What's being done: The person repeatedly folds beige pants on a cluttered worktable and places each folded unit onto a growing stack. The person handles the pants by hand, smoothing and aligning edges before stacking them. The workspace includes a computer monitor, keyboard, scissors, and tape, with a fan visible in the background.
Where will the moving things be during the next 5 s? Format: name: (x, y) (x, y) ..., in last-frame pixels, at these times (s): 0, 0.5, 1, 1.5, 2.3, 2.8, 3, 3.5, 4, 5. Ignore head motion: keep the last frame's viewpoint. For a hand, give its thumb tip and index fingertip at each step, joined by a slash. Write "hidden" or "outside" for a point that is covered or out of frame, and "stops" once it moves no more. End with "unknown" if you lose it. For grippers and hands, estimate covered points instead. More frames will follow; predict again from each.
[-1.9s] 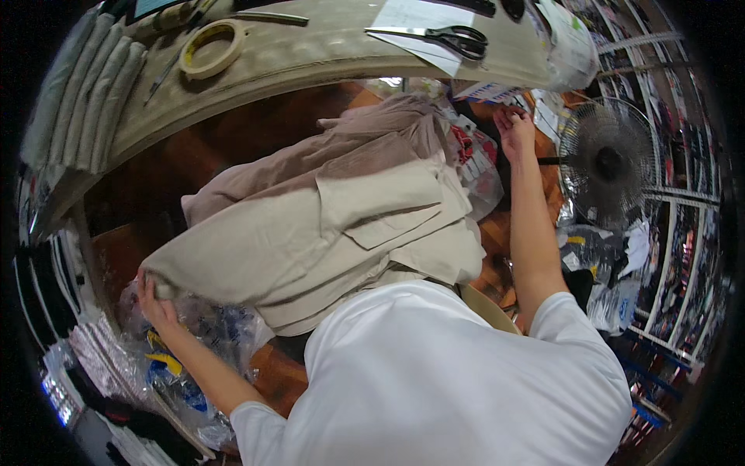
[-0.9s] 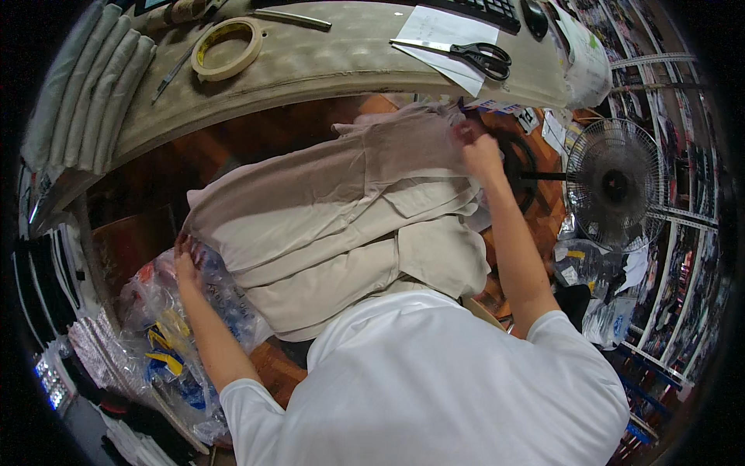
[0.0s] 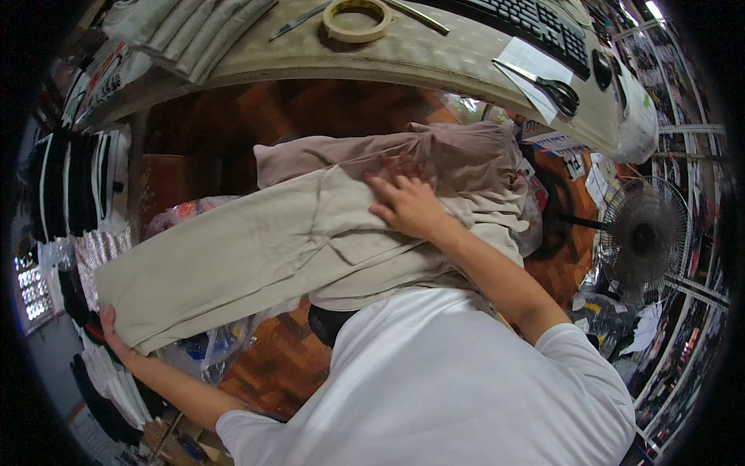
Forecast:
beige T-shirt: (297, 239) (369, 199) (361, 211) (290, 238) (347, 216) (405, 177) (397, 191) (377, 186) hidden outside
beige T-shirt: (396, 274) (396, 274) (396, 274) (396, 274) (396, 274) (396, 274) (396, 274) (396, 274) (396, 274) (434, 232)
left hand: (108, 310)/(108, 296) (345, 260)/(356, 211) (291, 218)/(284, 217) (222, 250)/(215, 243) (309, 214)/(275, 196) (425, 257)/(434, 227) (461, 266)/(471, 239) (353, 224)/(270, 185) unknown
right hand: (375, 208)/(373, 178) (417, 183)/(406, 164) (437, 186)/(450, 170) (316, 208)/(312, 169) (376, 195)/(374, 186) (432, 190)/(404, 183) (450, 185)/(419, 177) (466, 149)/(406, 130) (613, 174)/(569, 124) (587, 271)/(574, 276)

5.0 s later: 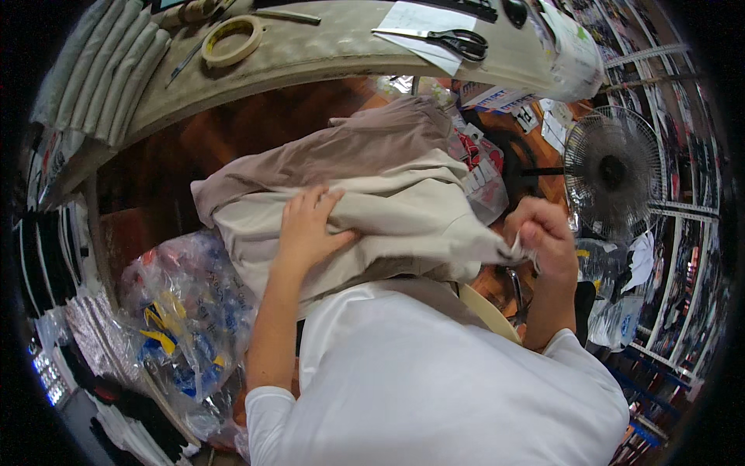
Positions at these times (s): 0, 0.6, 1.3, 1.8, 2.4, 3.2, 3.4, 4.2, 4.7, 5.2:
beige T-shirt: (367, 221) (372, 216) (361, 197) (373, 120) (330, 213) (332, 203) (332, 204) (349, 180) (358, 175) (352, 172)
left hand: (353, 239)/(342, 189) (225, 293)/(226, 272) (204, 244)/(208, 236) (98, 222)/(103, 219) (159, 269)/(152, 269) (186, 316)/(184, 313) (193, 323)/(193, 317) (253, 241)/(249, 232) (404, 214)/(397, 199) (395, 202)/(381, 193)
right hand: (528, 222)/(518, 231) (529, 243)/(529, 222) (459, 198)/(462, 192) (547, 121)/(547, 116) (506, 131)/(509, 124) (505, 185)/(510, 179) (500, 199)/(505, 192) (440, 175)/(443, 157) (472, 177)/(472, 185) (456, 147)/(459, 138)

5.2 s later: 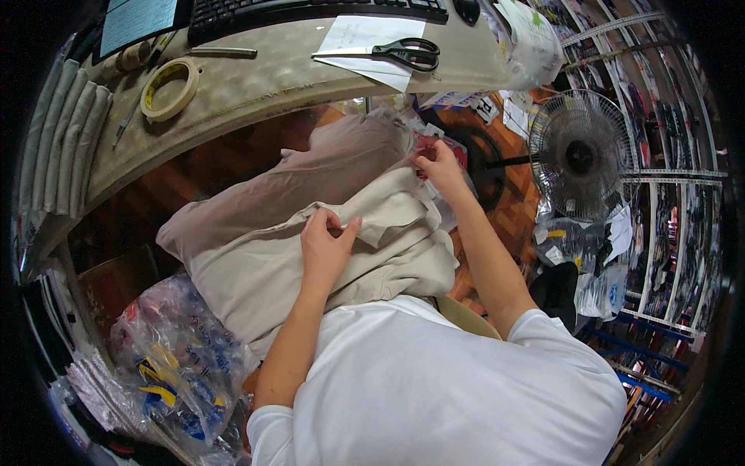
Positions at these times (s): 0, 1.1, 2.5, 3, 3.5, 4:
beige T-shirt: (309, 210) (294, 208) (297, 221) (292, 210) (273, 227) (219, 285)
left hand: (357, 230)/(343, 223) (171, 241)/(172, 236) (143, 293)/(140, 286) (170, 265)/(181, 261) (153, 294)/(160, 285) (98, 416)/(101, 402)
right hand: (413, 160)/(415, 149) (351, 112)/(354, 101) (435, 119)/(442, 114) (391, 141)/(397, 128) (386, 154)/(387, 128) (286, 260)/(271, 232)

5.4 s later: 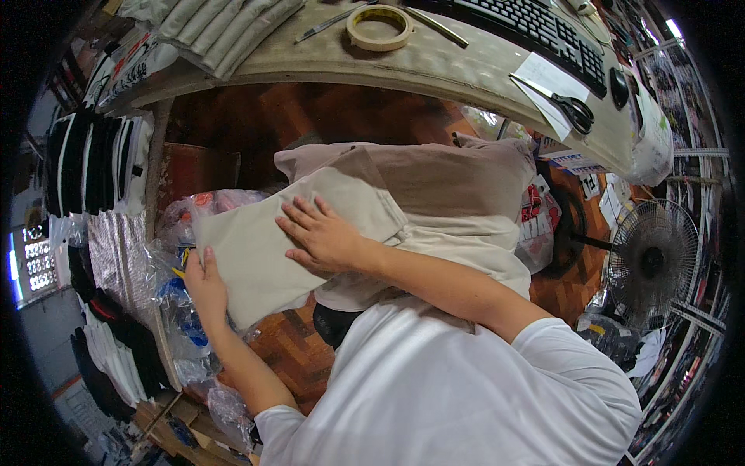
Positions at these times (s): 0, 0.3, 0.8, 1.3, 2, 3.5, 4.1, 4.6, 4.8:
beige T-shirt: (297, 239) (333, 213) (344, 211) (401, 202) hidden outside outside stops
beige T-shirt: (442, 210) (442, 210) (442, 210) (442, 210) (442, 210) (419, 209) (424, 222) (427, 216) (431, 209)
left hand: (209, 248)/(208, 250) (276, 227)/(283, 211) (332, 216)/(307, 198) (445, 270)/(448, 232) unknown
right hand: (293, 255)/(284, 216) (354, 196)/(339, 190) (394, 201)/(400, 178) (461, 171)/(419, 161) (613, 125)/(556, 53) (479, 292)/(480, 286) (479, 293)/(480, 284) (484, 264)/(487, 247) (497, 264)/(504, 245)

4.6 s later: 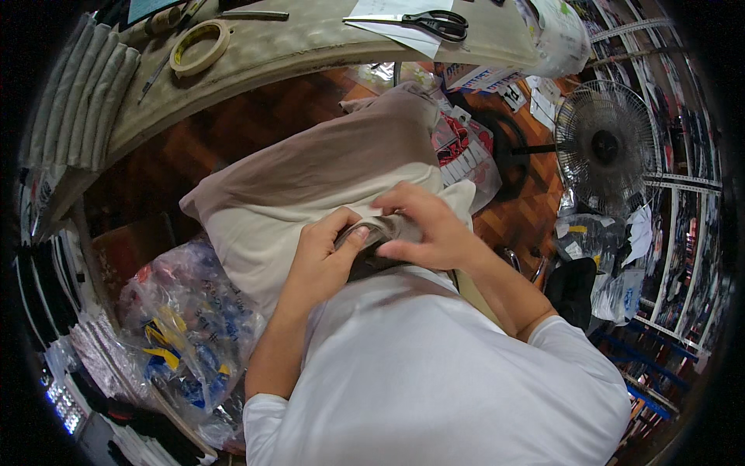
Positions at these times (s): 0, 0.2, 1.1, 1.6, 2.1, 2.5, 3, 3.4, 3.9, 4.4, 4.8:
beige T-shirt: (332, 198) (334, 189) (350, 207) (343, 184) (322, 207) (318, 206) (298, 205) (306, 210) (346, 207) (336, 197) (341, 130)
left hand: (364, 230)/(359, 232) (366, 230)/(357, 235) (249, 271)/(249, 248) (137, 239)/(142, 233) (202, 244)/(201, 235) (192, 249)/(191, 246) (134, 217)/(136, 213) (175, 243)/(176, 242) (151, 250)/(150, 246) (156, 252)/(155, 248) (84, 254)/(85, 250)
right hand: (392, 226)/(388, 207) (412, 219)/(409, 197) (474, 235)/(469, 221) (505, 110)/(495, 100) (458, 185)/(451, 194) (455, 203)/(449, 201) (502, 133)/(500, 135) (428, 203)/(436, 168) (451, 277)/(437, 272) (455, 197)/(458, 198) (548, 95)/(548, 87)

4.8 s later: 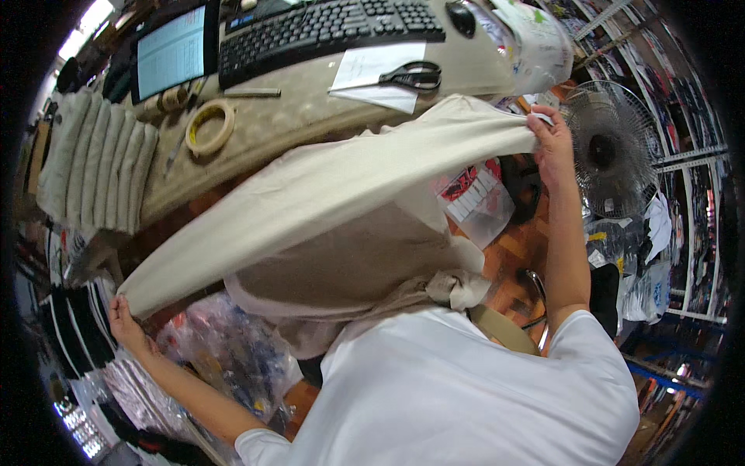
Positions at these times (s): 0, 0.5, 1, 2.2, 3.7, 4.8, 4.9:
beige T-shirt: (343, 192) (342, 255) (342, 254) (345, 231) (357, 244) (332, 236) (326, 238)
left hand: (124, 298)/(124, 294) (208, 359)/(207, 360) (239, 357)/(239, 358) (252, 235)/(246, 226) (222, 303)/(223, 288) (219, 276)/(217, 272) (229, 284)/(247, 276)
right hand: (529, 122)/(529, 114) (501, 195)/(505, 187) (467, 211)/(467, 198) (412, 158)/(419, 151) (448, 161)/(450, 160) (434, 192)/(438, 175) (428, 183)/(431, 163)

